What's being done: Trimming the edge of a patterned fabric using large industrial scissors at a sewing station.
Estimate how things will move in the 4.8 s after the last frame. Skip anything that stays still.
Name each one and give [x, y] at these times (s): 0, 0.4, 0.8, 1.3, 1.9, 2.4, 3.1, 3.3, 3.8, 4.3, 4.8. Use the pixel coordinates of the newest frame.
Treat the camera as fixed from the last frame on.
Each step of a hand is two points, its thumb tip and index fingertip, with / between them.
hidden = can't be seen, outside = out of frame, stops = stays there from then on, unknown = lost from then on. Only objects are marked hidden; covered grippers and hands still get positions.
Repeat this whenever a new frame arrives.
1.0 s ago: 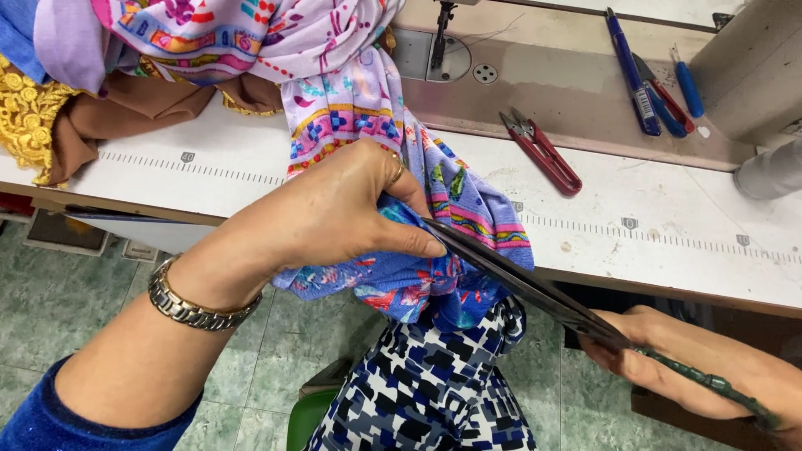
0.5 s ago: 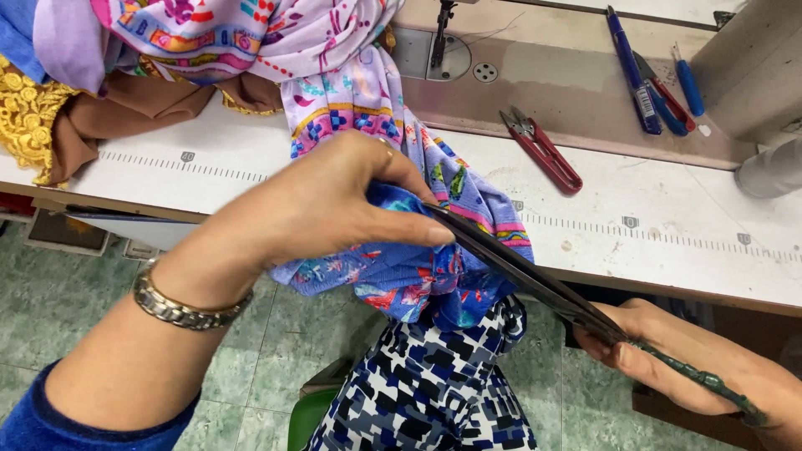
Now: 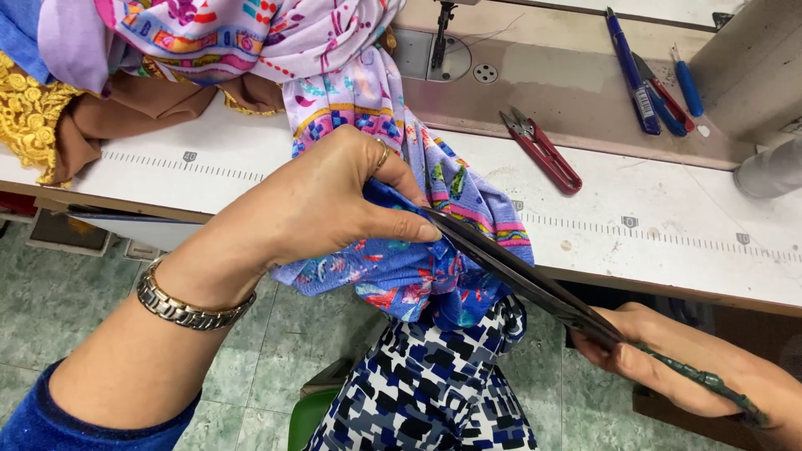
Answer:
large black scissors: [586, 321] [594, 326] [587, 321] [585, 319] [582, 320] [581, 316] [563, 327] [562, 330] [579, 302] [604, 318] [603, 344]
lilac and blue patterned fabric: [357, 138] [357, 138] [357, 138] [358, 139] [357, 138] [355, 142] [352, 144] [349, 145] [343, 132] [355, 117] [341, 125]
left hand: [435, 235]/[425, 219] [434, 247]/[428, 226] [442, 250]/[434, 235] [455, 258]/[441, 245] [434, 238]/[417, 239] [405, 183]/[408, 171] [379, 234]/[390, 200] [369, 231]/[380, 202] [272, 56]/[250, 86] [457, 210]/[445, 211] [446, 200]/[442, 206]
right hand: [610, 346]/[602, 376] [615, 354]/[607, 380] [595, 350]/[610, 369] [603, 348]/[601, 372] [596, 345]/[601, 363] [598, 347]/[589, 370] [578, 352]/[570, 375] [574, 353]/[565, 377] [603, 327]/[583, 363] [646, 330]/[591, 378] [674, 371]/[612, 417]

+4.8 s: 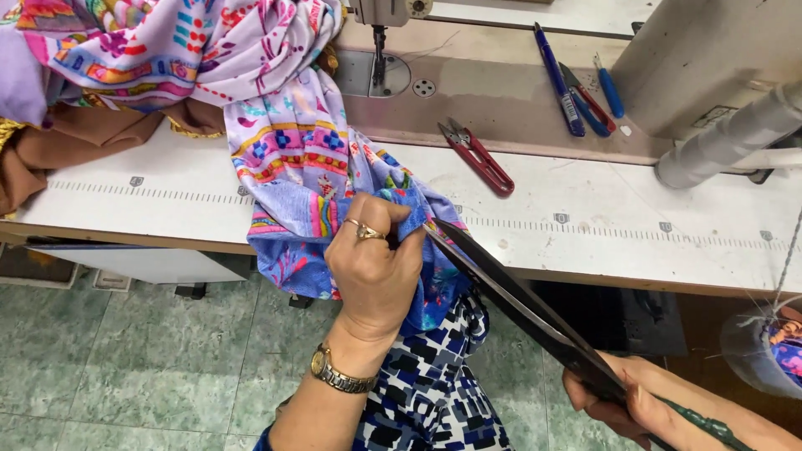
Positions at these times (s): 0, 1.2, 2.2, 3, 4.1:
large black scissors: [566, 347] [578, 362] [572, 365] [571, 361] [571, 371]
lilac and blue patterned fabric: [298, 153] [308, 162] [318, 157] stops
left hand: [407, 217]/[400, 224] [410, 225]/[411, 231] [439, 227]/[439, 237] [447, 225]/[447, 238] [450, 227]/[449, 243]
right hand: [627, 369]/[580, 418] [634, 387]/[576, 430] [615, 377]/[564, 433] [608, 377]/[585, 419] [627, 388]/outside

